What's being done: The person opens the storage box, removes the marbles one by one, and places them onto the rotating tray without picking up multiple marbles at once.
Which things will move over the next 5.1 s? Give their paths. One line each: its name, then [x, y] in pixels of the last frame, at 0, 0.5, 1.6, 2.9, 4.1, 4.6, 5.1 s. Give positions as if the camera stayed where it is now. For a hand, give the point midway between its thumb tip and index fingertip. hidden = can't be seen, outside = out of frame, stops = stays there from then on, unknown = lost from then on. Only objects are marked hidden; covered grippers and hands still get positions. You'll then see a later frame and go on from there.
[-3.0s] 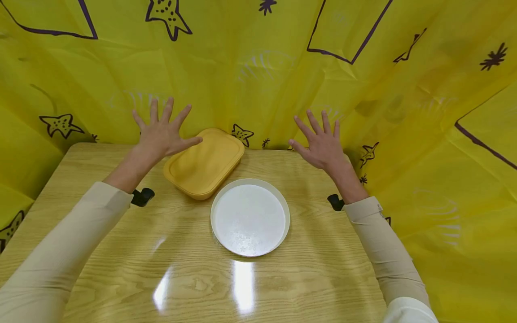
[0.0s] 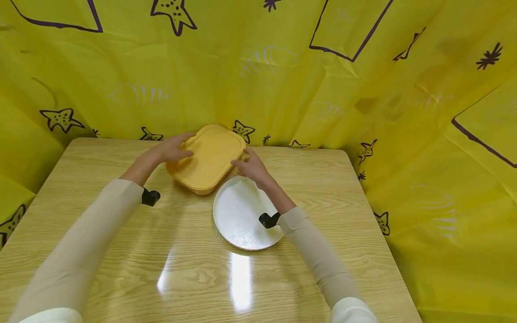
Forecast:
yellow plastic storage box: [208, 165] [207, 165] [201, 166] [195, 168] [181, 179] [174, 188] [167, 199]
yellow plastic box lid: [207, 157] [206, 157] [200, 159] [194, 160] [180, 171] [173, 180] [165, 192]
left hand: [197, 142] [196, 143] [188, 147] [180, 149] [164, 161] [156, 172] [147, 184]
right hand: [242, 155] [232, 157] [228, 159] [223, 158] [213, 168] [207, 176] [201, 186]

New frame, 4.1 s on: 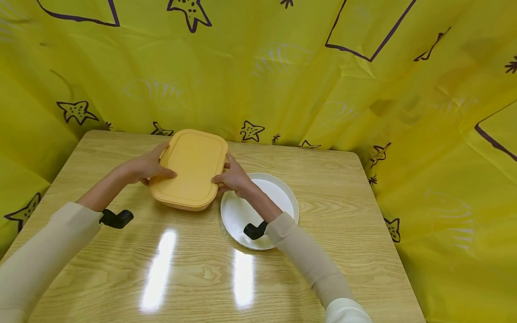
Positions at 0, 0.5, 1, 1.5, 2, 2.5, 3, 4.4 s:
yellow plastic storage box: [191, 176] [184, 185] [176, 195] [169, 206] [166, 214] stops
yellow plastic box lid: [190, 168] [183, 177] [175, 188] [167, 198] [165, 208] [165, 212] stops
left hand: [174, 157] [166, 167] [158, 179] [149, 189] [146, 200] [146, 206] stops
right hand: [223, 166] [217, 173] [210, 184] [202, 192] [201, 201] [200, 205] [202, 206] [191, 238]

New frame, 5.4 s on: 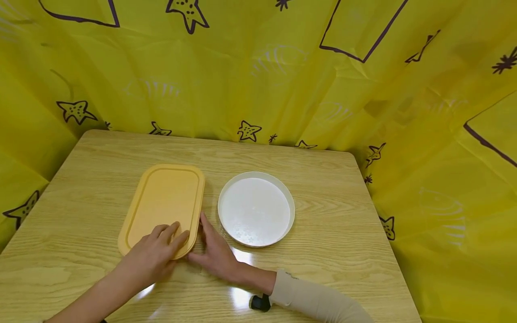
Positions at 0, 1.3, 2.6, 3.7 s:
yellow plastic box lid: [163, 211] [163, 211] [162, 209] [139, 184]
left hand: [185, 249] [171, 256] [167, 251] [124, 209]

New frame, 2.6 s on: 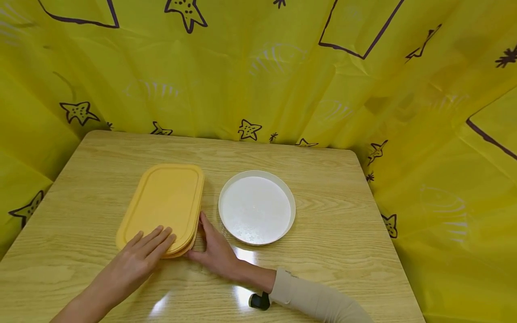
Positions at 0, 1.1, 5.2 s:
yellow plastic box lid: [162, 207] [139, 183] hidden
left hand: [167, 249] [124, 208] unknown

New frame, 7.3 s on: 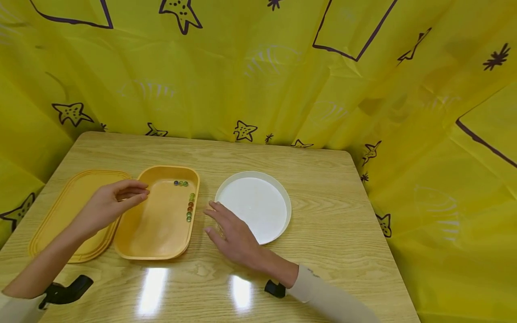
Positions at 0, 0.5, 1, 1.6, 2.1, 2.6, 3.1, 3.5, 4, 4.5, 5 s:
dark blue glass marble: [175, 183] [175, 183] [175, 183] [175, 183] [175, 183] [175, 183] [175, 183] [178, 183] [178, 183] [177, 182] [185, 173]
left hand: [149, 194] [171, 184] [177, 181] [179, 180] [179, 181] [178, 183] [179, 183] [179, 184] [179, 183] [178, 182] [186, 174]
right hand: [208, 220] [225, 219] [247, 221] [267, 227] [273, 233] stops

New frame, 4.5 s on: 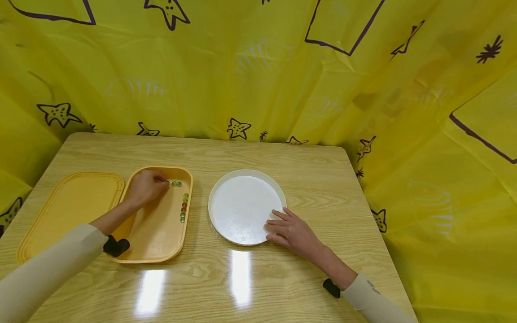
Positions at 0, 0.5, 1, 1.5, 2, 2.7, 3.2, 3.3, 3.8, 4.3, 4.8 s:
dark blue glass marble: [169, 183] [176, 173] [212, 179] [234, 184] [250, 185] [255, 192] [258, 192] stops
left hand: [170, 182] [178, 174] [213, 181] [238, 187] [254, 187] [259, 194] stops

